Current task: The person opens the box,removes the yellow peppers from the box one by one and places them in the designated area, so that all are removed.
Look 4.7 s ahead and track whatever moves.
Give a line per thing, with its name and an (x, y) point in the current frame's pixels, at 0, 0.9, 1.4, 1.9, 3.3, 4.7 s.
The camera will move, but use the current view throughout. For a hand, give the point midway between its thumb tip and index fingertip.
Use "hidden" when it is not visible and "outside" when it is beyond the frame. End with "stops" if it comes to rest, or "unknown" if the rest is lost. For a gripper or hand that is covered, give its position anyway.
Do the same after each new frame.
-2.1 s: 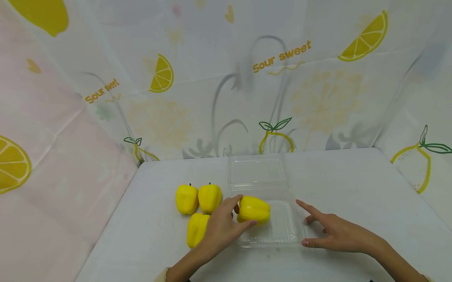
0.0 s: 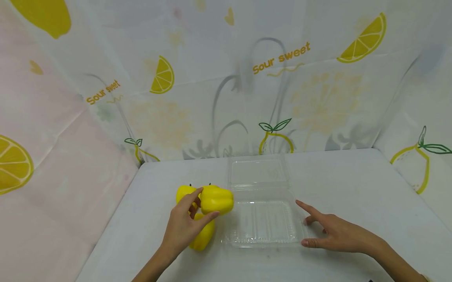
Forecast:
yellow bell pepper: (216, 201) (200, 200) (190, 202) (181, 204) (166, 220) (170, 229)
left hand: (207, 202) (190, 202) (180, 203) (170, 205) (157, 219) (161, 227)

